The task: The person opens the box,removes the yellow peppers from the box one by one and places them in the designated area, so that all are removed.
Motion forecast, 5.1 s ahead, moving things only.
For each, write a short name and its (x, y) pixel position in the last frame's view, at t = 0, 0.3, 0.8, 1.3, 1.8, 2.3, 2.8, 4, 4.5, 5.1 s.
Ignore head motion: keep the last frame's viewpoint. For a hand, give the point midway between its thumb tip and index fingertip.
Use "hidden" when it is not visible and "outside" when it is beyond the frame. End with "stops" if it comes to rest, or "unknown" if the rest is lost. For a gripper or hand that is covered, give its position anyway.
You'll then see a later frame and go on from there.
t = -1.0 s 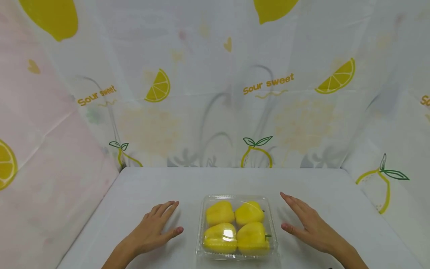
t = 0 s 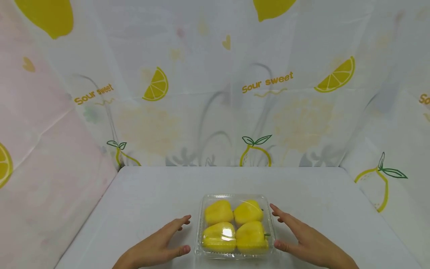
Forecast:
left hand: (185, 232) (188, 234) (192, 241) (195, 243) stops
right hand: (270, 225) (268, 228) (269, 232) stops

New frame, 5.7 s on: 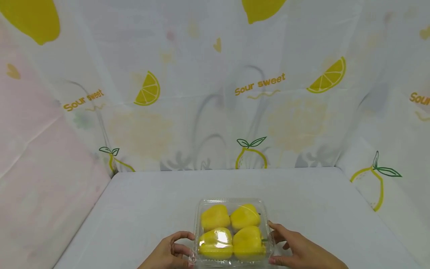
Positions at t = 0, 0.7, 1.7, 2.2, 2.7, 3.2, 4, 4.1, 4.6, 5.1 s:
right hand: (264, 240) (267, 242) (273, 266) (269, 266) (268, 261) (270, 260) (271, 260) (271, 259) (275, 248) (273, 213)

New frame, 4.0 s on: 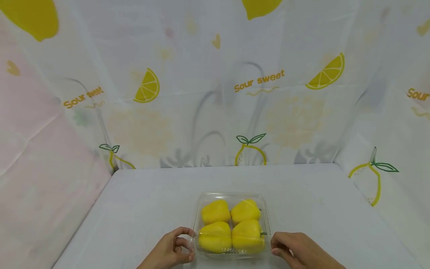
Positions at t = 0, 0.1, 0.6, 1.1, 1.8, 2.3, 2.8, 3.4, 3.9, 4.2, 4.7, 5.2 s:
clear plastic clamshell box: (232, 223) (231, 223) (232, 223) (231, 221) (232, 214) (232, 210) (232, 210) (232, 211) stops
right hand: (270, 253) (270, 253) (274, 241) (272, 208) (267, 172) (259, 174) (255, 184) (254, 188) (254, 190) (254, 191) (255, 191) (258, 197)

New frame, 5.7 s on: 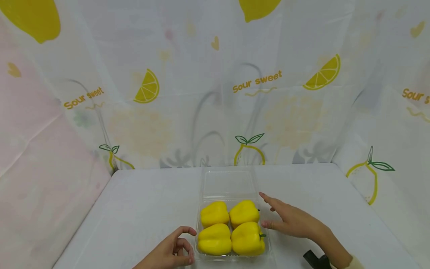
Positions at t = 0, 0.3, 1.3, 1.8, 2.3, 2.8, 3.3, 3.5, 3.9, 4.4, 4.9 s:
left hand: (191, 247) (191, 247) (190, 248) (191, 247) (191, 247) (192, 247) (193, 242) (197, 238) (203, 237) (210, 239) (211, 241)
right hand: (258, 209) (260, 214) (264, 230) (264, 236) stops

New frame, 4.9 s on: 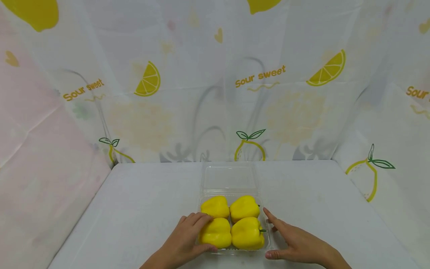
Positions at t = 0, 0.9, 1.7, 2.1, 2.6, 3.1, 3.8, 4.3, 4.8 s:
yellow bell pepper: (215, 233) (214, 232) (208, 224) (200, 218) (187, 210) (178, 205) (175, 207) (178, 209) (180, 211)
left hand: (212, 235) (210, 232) (201, 220) (192, 215) (179, 208) (170, 203) (167, 205) (171, 207) (170, 209)

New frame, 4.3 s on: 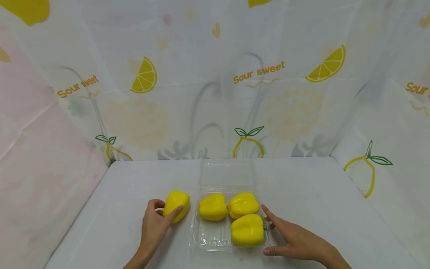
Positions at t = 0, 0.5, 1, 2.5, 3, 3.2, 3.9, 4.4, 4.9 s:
left hand: (169, 205) (169, 207) (173, 207) (219, 221) (230, 225) (232, 227) (240, 230) stops

